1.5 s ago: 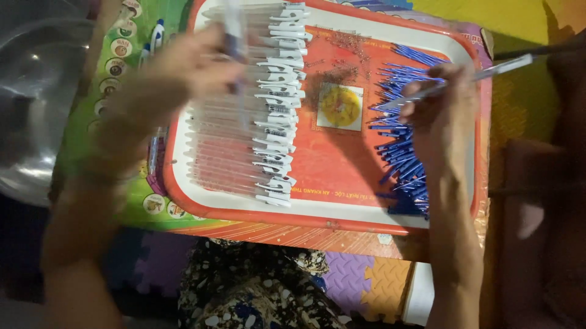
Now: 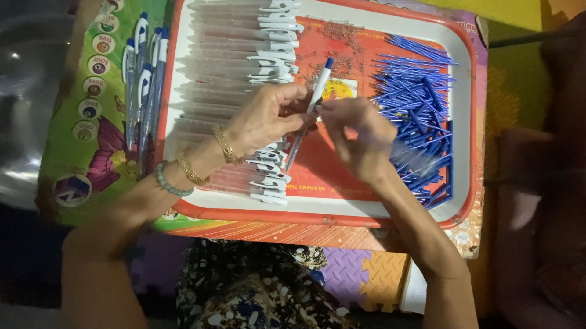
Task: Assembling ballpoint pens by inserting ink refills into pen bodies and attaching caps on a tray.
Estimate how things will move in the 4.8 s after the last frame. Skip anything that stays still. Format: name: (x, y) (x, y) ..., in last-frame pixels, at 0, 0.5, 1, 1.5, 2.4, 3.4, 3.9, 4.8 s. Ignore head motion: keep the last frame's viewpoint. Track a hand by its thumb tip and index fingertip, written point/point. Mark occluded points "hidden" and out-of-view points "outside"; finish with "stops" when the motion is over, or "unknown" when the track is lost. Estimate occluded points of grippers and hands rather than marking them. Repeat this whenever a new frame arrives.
blue and white click pen: (403, 155) (411, 52) (427, 41) (468, 39) (407, 43) (445, 40) (521, 69) (456, 60)
clear pen body with white clip: (309, 114) (313, 127) (305, 158) (298, 161) (293, 153) (331, 62) (349, 67) (249, 19)
dark blue pen plunger: (329, 63) (350, 84) (367, 91) hidden hidden hidden hidden hidden
thin blue ink refill: hidden hidden hidden (341, 112) (356, 91) (369, 70) (446, 86) hidden
left hand: (316, 120)/(320, 103) (317, 138)/(337, 118) (310, 166)/(339, 109) (306, 165)/(337, 110) (305, 151)/(332, 105) (324, 67)/(331, 64) (354, 66)/(353, 63) (247, 24)/(263, 15)
right hand: (321, 114)/(324, 111) (361, 88)/(347, 73) (400, 57)/(390, 74) (451, 52)/(446, 54) (385, 68)/(380, 77) (420, 46)/(414, 53) (488, 74)/(479, 83) (435, 82)/(427, 86)

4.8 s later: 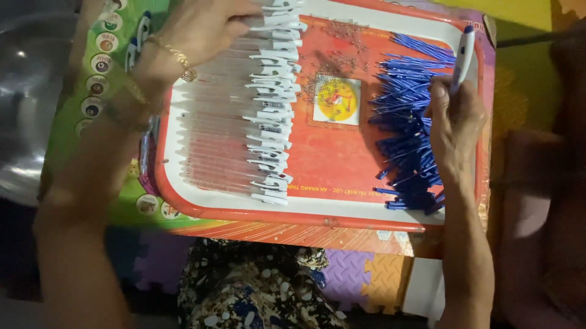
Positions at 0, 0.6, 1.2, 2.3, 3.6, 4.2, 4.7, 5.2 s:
blue and white click pen: (461, 61) (451, 73) (450, 75) (412, 52) (405, 101) (462, 115) (449, 50) (466, 119)
clear pen body with white clip: hidden hidden (133, 66) (317, 118) (311, 117) (315, 125) (312, 163) (307, 146)
dark blue pen plunger: hidden hidden hidden (362, 76) (333, 62) (351, 73) (381, 86) hidden
left hand: (250, 24)/(266, 15) (160, 14)/outside (131, 78)/(126, 53) (324, 127)/(334, 104) (321, 123)/(323, 103) (322, 132)/(336, 114) (317, 169)/(350, 114) (315, 149)/(339, 97)
right hand: (440, 83)/(431, 87) (429, 95)/(423, 97) (427, 96)/(418, 104) (399, 68)/(366, 84) (333, 99)/(339, 96) (385, 85)/(366, 80) (415, 55)/(396, 81) (448, 140)/(440, 136)

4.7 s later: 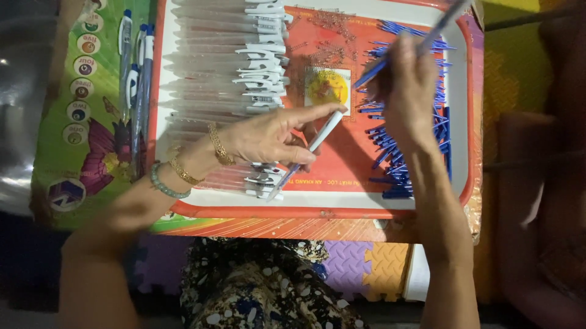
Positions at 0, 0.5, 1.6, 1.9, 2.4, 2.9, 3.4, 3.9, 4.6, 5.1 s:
blue and white click pen: (436, 34) (456, 104) (439, 46) (376, 93) (464, 71) (450, 95) (403, 119) (466, 94) (431, 94) (397, 98)
clear pen body with white clip: (305, 155) (296, 139) (289, 29) (236, 40) hidden hidden hidden hidden hidden hidden
clear pen body with white clip: (125, 62) (125, 62) (125, 62) (125, 62) (125, 62) (125, 62) (140, 51) (135, 61) (292, 73) (301, 86)
dark blue pen plunger: hidden hidden hidden hidden hidden (129, 14) (130, 13) (127, 15) (310, 6) (321, 35)
left hand: (311, 162)/(341, 104) (307, 142)/(329, 88) outside/(261, 22) (232, 37)/(253, 26) (189, 19)/(195, 24) (130, 81)/(116, 85) (130, 73)/(113, 80) (133, 95)/(110, 99) (289, 93)/(302, 76) (306, 101)/(313, 84)
right hand: (402, 41)/(385, 68) (440, 126)/(431, 122) (390, 69)/(381, 71) (405, 76)/(392, 64) (436, 75)/(427, 74) (438, 97)/(440, 88) (412, 115)/(406, 109) (434, 93)/(416, 96) (363, 79)/(356, 94) (333, 81)/(342, 82)

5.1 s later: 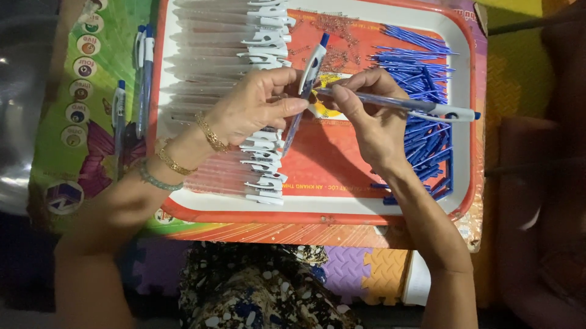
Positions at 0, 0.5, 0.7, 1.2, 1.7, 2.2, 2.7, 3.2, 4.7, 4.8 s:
blue and white click pen: (401, 104) (395, 107) (394, 107) (388, 108) (389, 109) (386, 118) (391, 140) (389, 49) (393, 113) (392, 115)
clear pen body with white clip: (305, 93) (304, 100) (303, 101) (300, 103) (302, 105) (303, 107) (301, 107) (306, 123) (300, 116) (300, 115)
dark blue pen plunger: (325, 39) (325, 46) (323, 47) (320, 48) (326, 49) (325, 54) (326, 52) (340, 72) (315, 61) (314, 61)
left hand: (308, 106)/(316, 88) (310, 113)/(314, 90) (310, 110)/(314, 91) (306, 111)/(310, 92) (310, 113)/(317, 92) (306, 115)/(312, 96) (301, 119)/(312, 102) (310, 132)/(322, 118) (310, 129)/(312, 106) (308, 128)/(308, 106)
right hand: (336, 86)/(345, 87) (328, 90)/(337, 91) (325, 90)/(333, 92) (321, 93)/(327, 93) (327, 90)/(335, 94) (321, 96)/(330, 99) (332, 103)/(337, 111) (343, 78)/(326, 73) (320, 106)/(332, 104) (319, 105)/(331, 104)

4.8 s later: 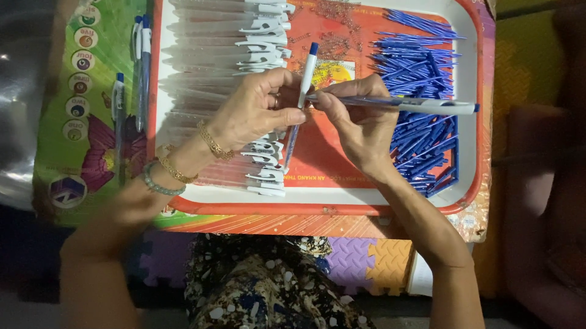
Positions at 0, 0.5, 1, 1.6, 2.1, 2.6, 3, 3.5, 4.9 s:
blue and white click pen: (396, 102) (457, 147) (421, 39) (378, 47) (531, 53) (419, 33) (484, 9) (478, 21) (464, 23)
clear pen body with white clip: (299, 104) (302, 108) (305, 146) (301, 146) (291, 157) (288, 157) (277, 114) (277, 2) hidden
dark blue pen plunger: (314, 48) (327, 53) (345, 106) (342, 102) hidden hidden hidden hidden hidden
thin blue ink refill: hidden hidden hidden hidden (357, 92) (360, 89) (382, 53) (391, 62) hidden
left hand: (309, 119)/(308, 96) (309, 122)/(315, 100) (306, 155)/(329, 112) (309, 151)/(333, 111) (301, 163)/(332, 110) (301, 160)/(329, 108) (302, 113)/(309, 93) (284, 51)/(285, 64) (281, 47)/(287, 44)
right hand: (320, 95)/(331, 92) (368, 85)/(368, 91) (344, 77)/(332, 88) (340, 92)/(336, 103) (481, 83)/(466, 107) (390, 79)/(369, 72) (457, 11)/(436, 32) (446, 31)/(427, 51) (448, 40)/(452, 66)

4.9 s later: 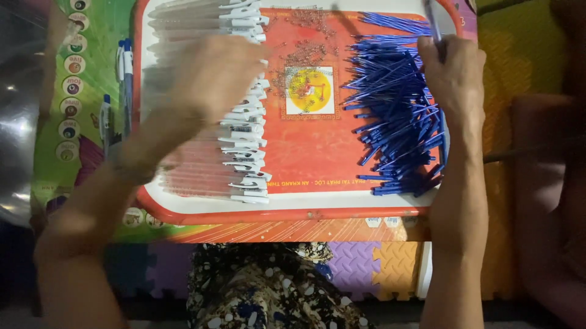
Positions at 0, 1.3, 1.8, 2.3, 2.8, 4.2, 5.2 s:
blue and white click pen: (434, 23) (436, 5) (459, 20) (390, 85) (386, 91) (393, 23) (400, 40)
clear pen body with white clip: (128, 87) (130, 96) (127, 62) (286, 98) (291, 104) (290, 154) (278, 162)
dark blue pen plunger: hidden (130, 41) (202, 39) (298, 38) (305, 49) (339, 84) hidden
left hand: (253, 60)/(260, 57) (131, 87)/(119, 79) (139, 58)/(140, 44) (289, 107)/(299, 85) (298, 113)/(305, 93) (296, 159)/(319, 102) (285, 161)/(315, 110)
right hand: (420, 40)/(428, 65) (419, 26)/(406, 46) (437, 23)/(406, 46) (324, 89)/(336, 83) (313, 93)/(324, 86) (362, 46)/(358, 63) (377, 82)/(365, 69)

